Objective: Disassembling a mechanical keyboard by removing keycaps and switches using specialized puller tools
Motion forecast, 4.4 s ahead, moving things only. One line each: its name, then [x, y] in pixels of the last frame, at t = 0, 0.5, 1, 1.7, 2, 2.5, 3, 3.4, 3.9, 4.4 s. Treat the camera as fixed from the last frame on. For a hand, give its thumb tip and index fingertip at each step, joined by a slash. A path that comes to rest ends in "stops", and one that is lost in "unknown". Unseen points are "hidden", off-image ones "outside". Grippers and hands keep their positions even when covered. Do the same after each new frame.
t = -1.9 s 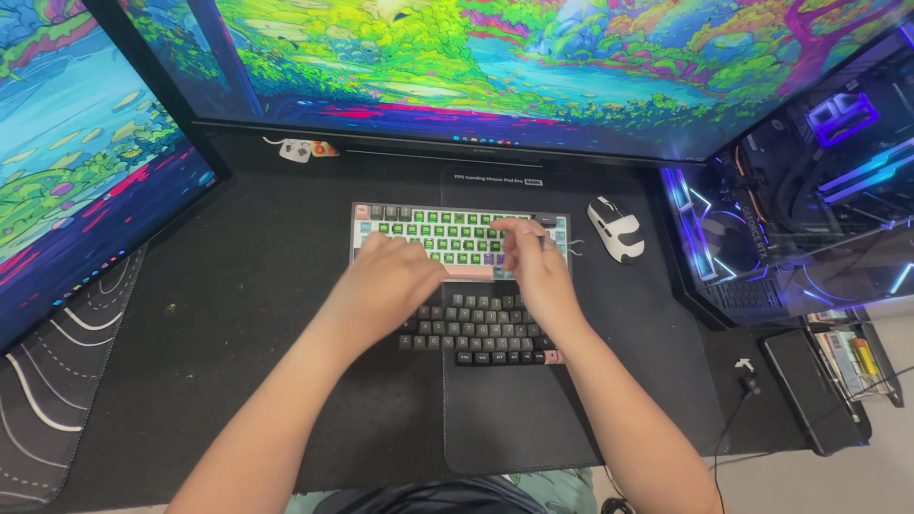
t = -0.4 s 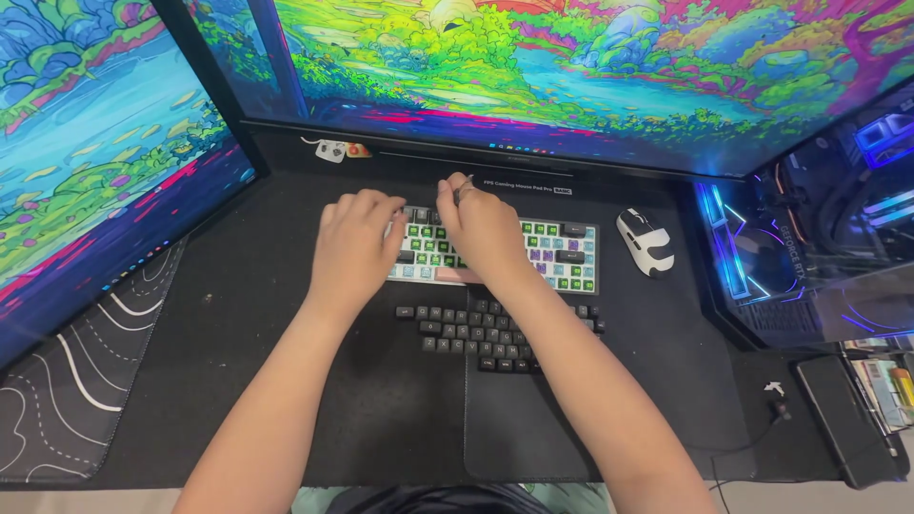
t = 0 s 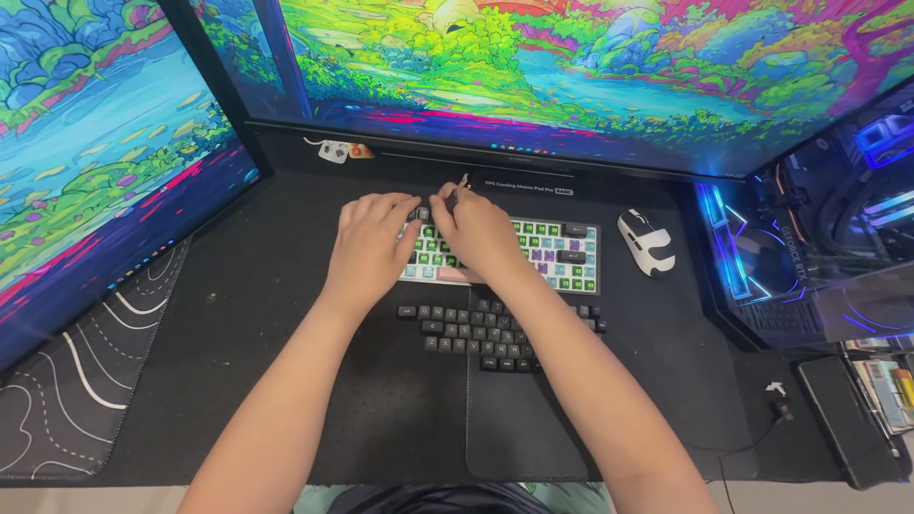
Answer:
wire keycap puller with black handle: [456, 196] [488, 202] [557, 252] [606, 245] [590, 249] [454, 191] [451, 187] [494, 239] [535, 254] [583, 239]
dark grey keycap: [441, 216] [445, 217] [498, 270] [485, 294] [480, 304] stops
dark grey keycap: [423, 213] [423, 213] [423, 213] [423, 213] [423, 213] [423, 213] [424, 212] [451, 240] [484, 268] [460, 295]
left hand: [417, 225]/[419, 202] [447, 231]/[448, 205] [492, 281]/[502, 260] [463, 304]/[468, 306] [462, 297]/[469, 300] [383, 209]/[385, 201] [417, 228]/[421, 205] [454, 253]/[454, 230] [477, 279]/[482, 261] [452, 303]/[456, 292]
right hand: [431, 196]/[441, 214] [455, 192]/[450, 212] [514, 240]/[503, 246] [567, 231]/[551, 233] [573, 220]/[535, 224] [432, 192]/[435, 208] [427, 182]/[429, 203] [464, 225]/[456, 230] [503, 246]/[488, 256] [551, 223]/[530, 236]

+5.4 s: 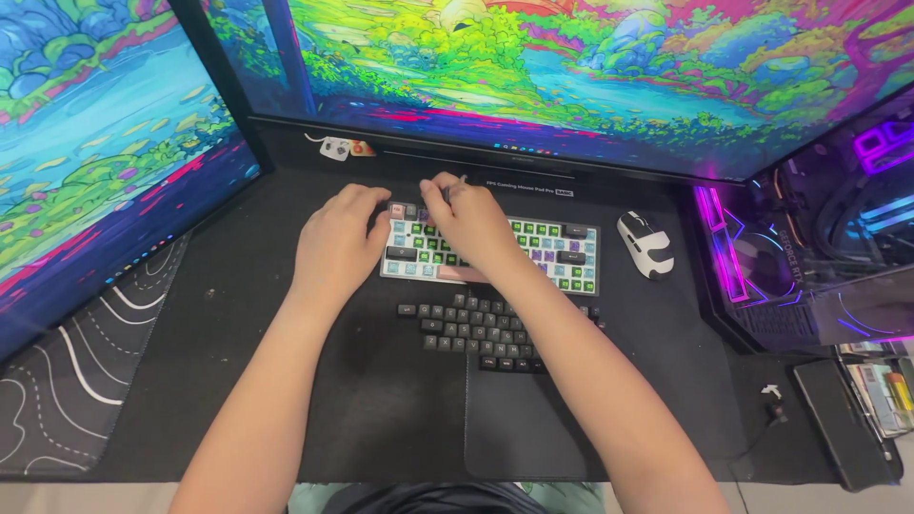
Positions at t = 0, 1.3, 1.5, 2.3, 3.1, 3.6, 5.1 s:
wire keycap puller with black handle: [450, 193] [505, 258] [528, 259] [548, 246] [570, 256] [469, 216] [624, 259]
dark grey keycap: [411, 211] [460, 259] [479, 269] [458, 277] [450, 298] stops
pink keycap: [397, 210] [397, 210] [397, 210] [397, 210] [397, 210] [397, 210] [439, 291]
left hand: [385, 214]/[387, 196] [462, 268]/[461, 250] [470, 279]/[479, 258] [448, 287]/[455, 278] [434, 274]/[436, 275] [398, 219]/[400, 204] [434, 294]/[431, 293]
right hand: [424, 187]/[429, 212] [473, 245]/[461, 249] [496, 248]/[484, 264] [515, 234]/[505, 244] [548, 226]/[508, 241] [443, 210]/[434, 221] [615, 265]/[619, 255]

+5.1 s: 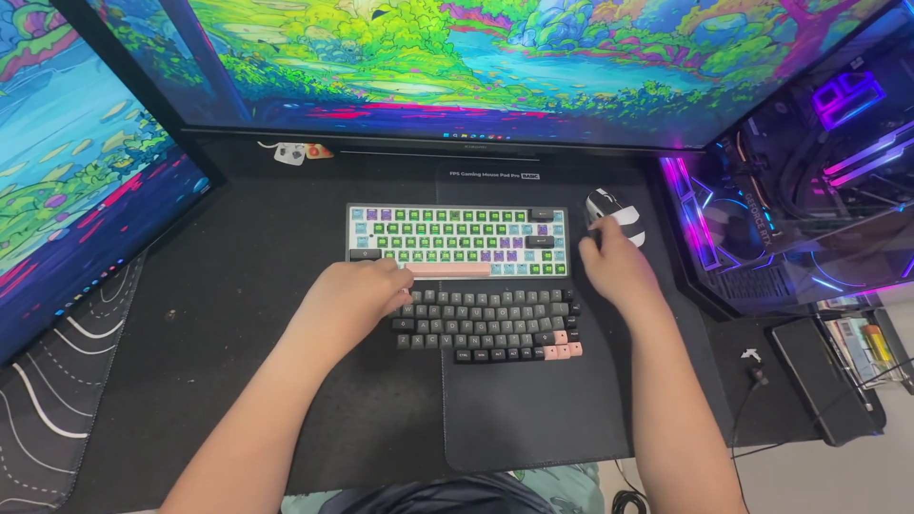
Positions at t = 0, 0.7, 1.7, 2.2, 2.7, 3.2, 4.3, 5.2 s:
wire keycap puller with black handle: [594, 240] [576, 252] stops
right hand: [584, 246]/[589, 236] [601, 222]/[620, 190] [615, 217]/[628, 194] [601, 225]/[611, 194] [596, 216]/[603, 194] [611, 214]/[619, 196] [598, 215]/[606, 197] [599, 215]/[608, 195]

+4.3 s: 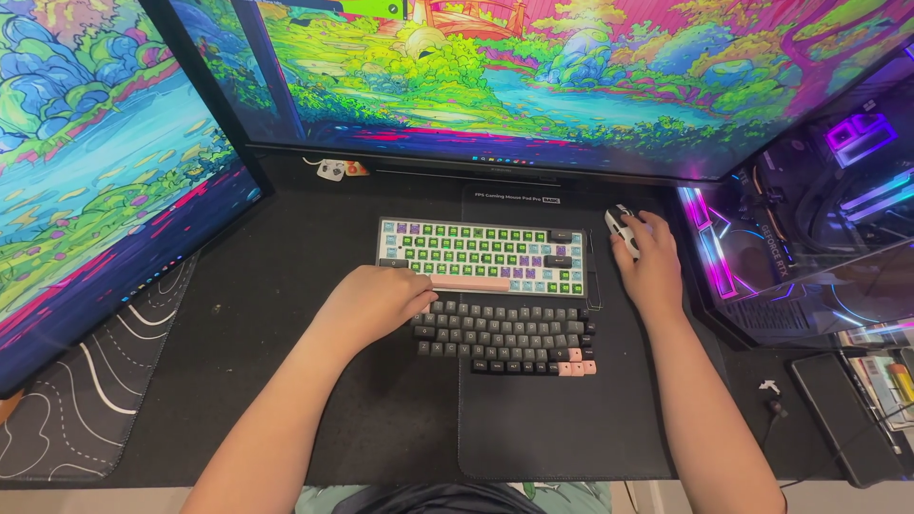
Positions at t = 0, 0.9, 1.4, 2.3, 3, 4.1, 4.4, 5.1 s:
left hand: [427, 296]/[423, 296] [426, 294]/[425, 294] [429, 293]/[424, 296] [426, 292]/[423, 294] [425, 293]/[423, 293] [426, 292]/[421, 293] [425, 293]/[421, 293] [424, 282]/[431, 248]

